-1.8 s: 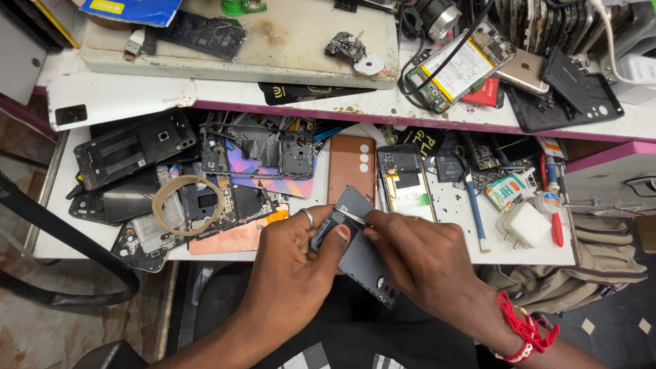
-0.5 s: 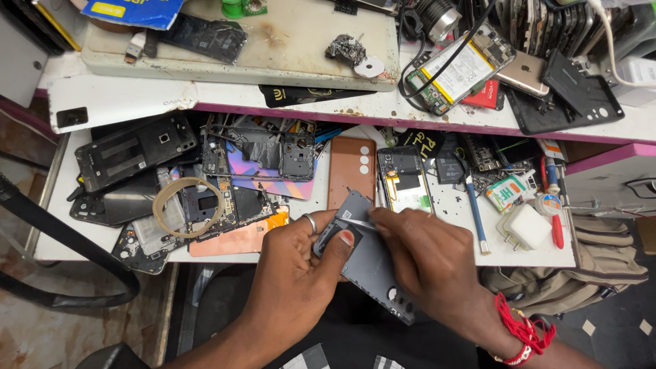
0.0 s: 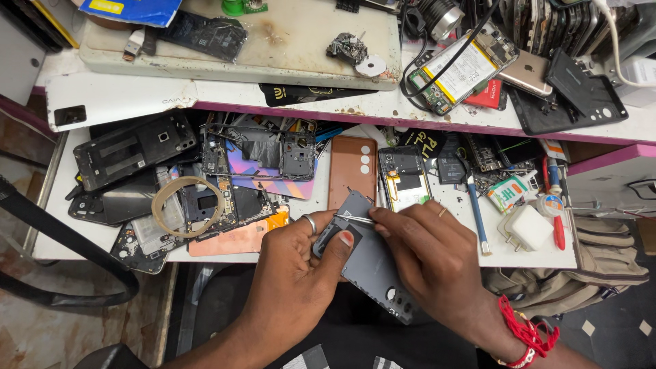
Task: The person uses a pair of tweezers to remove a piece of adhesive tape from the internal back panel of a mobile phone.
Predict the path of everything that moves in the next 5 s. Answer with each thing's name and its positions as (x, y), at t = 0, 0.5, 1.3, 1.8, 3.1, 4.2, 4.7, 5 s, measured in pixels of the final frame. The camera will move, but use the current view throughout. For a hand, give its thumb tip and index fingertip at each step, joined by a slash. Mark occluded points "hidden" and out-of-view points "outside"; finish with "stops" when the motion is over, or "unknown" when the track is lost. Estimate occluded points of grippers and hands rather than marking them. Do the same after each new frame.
metal tweezers: (360, 219) (355, 216) (344, 223) (349, 222) (347, 227) (367, 237) (353, 236) (351, 234)
right hand: (382, 228)/(379, 211) (380, 232)/(375, 215) (383, 251)/(356, 216) (382, 243)/(361, 211) (384, 247)/(361, 221) (371, 249)/(377, 229) (367, 244)/(370, 230) (370, 251)/(362, 232)

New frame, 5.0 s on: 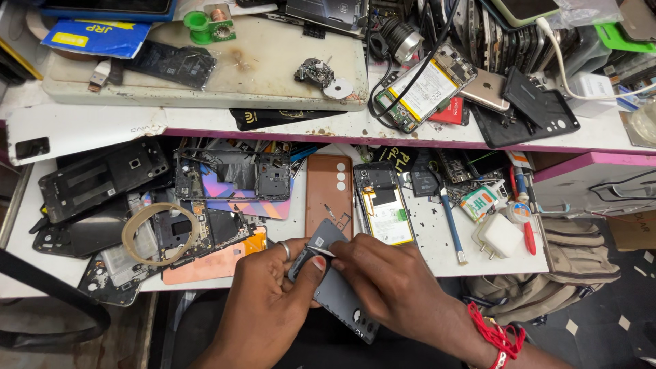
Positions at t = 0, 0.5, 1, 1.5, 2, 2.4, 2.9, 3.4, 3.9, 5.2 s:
grey phone back panel: (335, 283) (334, 284) (339, 284) (341, 289) (334, 284) (330, 291) (330, 303) (329, 305) (312, 307) (311, 325)
metal tweezers: (323, 252) (325, 256) (326, 254) (321, 247) (328, 253) (321, 244) (346, 258) (342, 258) (322, 259) (328, 265)
left hand: (325, 260)/(334, 248) (326, 264)/(331, 245) (326, 266)/(333, 249) (323, 262)/(332, 245) (321, 262)/(328, 243) (308, 252)/(318, 240) (317, 258)/(317, 250) (312, 260)/(309, 257) (309, 258)/(307, 253) (303, 269)/(305, 270)
right hand: (342, 269)/(333, 250) (341, 273)/(338, 255) (343, 262)/(336, 243) (355, 258)/(335, 238) (339, 266)/(334, 250) (342, 253)/(335, 234) (335, 262)/(345, 257) (331, 265)/(344, 256) (331, 262)/(345, 259) (339, 276)/(368, 268)

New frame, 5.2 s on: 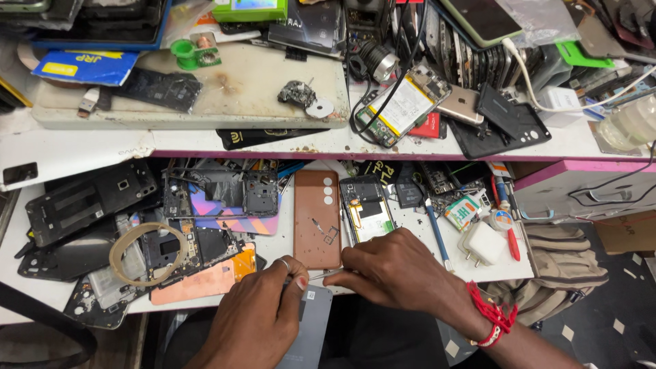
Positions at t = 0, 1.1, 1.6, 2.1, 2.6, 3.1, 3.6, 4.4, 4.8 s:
grey phone back panel: (309, 333) (328, 312) (338, 320) (352, 326) (396, 341) outside (344, 330) (328, 301) (326, 295)
metal tweezers: (323, 274) (342, 263) (345, 269) (346, 276) hidden hidden hidden (312, 260) (307, 258)
left hand: (299, 279)/(301, 280) (301, 252)/(315, 257) (310, 266)/(308, 263) (306, 271)/(294, 273) (292, 243)/(279, 263) (416, 219)/(410, 204) (305, 279)/(332, 280) (304, 273)/(315, 259) (301, 268)/(315, 256)
right hand: (334, 284)/(362, 275) (325, 278)/(321, 282) (329, 283)/(337, 300) (334, 293)/(347, 307) (375, 316)/(379, 326) outside (346, 287)/(335, 300) (328, 284)/(325, 263) (333, 281)/(320, 259)

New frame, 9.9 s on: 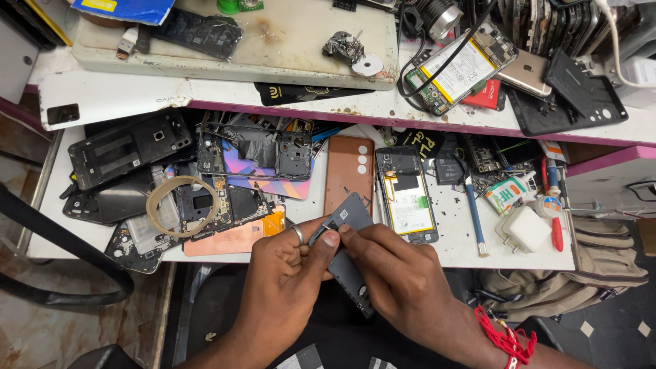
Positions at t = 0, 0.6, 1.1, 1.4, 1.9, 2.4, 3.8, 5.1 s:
grey phone back panel: (348, 256) (346, 253) (348, 249) (348, 253) (346, 253) (345, 253) (358, 247) (352, 258)
metal tweezers: (333, 229) (337, 224) (338, 226) (345, 237) (347, 239) (348, 239) (343, 229) (338, 242)
left hand: (336, 236)/(346, 221) (327, 227)/(337, 215) (333, 233)/(344, 214) (335, 236)/(343, 214) (337, 238)/(343, 212) (335, 237)/(342, 216) (339, 242)/(357, 222) (331, 241)/(352, 234)
right hand: (362, 258)/(345, 231) (365, 246)/(353, 224) (365, 243)/(361, 224) (349, 252)/(354, 236) (350, 256)/(358, 237) (348, 257)/(355, 235) (371, 242)/(363, 227) (365, 262)/(343, 232)

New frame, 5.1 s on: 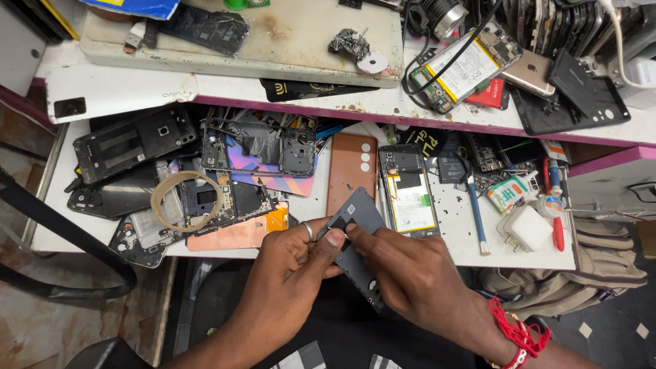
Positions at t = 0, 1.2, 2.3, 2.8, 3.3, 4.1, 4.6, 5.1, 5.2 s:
grey phone back panel: (358, 251) (361, 247) (359, 250) (361, 258) (359, 263) (358, 263) (364, 271) stops
metal tweezers: (344, 235) (359, 239) (356, 237) (354, 234) (347, 232) (356, 241) (362, 249) (357, 237) (356, 237)
left hand: (338, 234)/(358, 228) (343, 236)/(361, 231) (343, 237)/(362, 229) (341, 236)/(357, 238) (342, 238)/(358, 237) (335, 236)/(350, 241) (344, 244)/(359, 240) stops
right hand: (371, 256)/(349, 225) (372, 252)/(363, 230) (360, 255)/(364, 234) (365, 241)/(371, 228) (366, 243)/(364, 230) (353, 257)/(359, 239) (358, 263)/(365, 244) (369, 254)/(375, 242) (367, 254)/(373, 241)

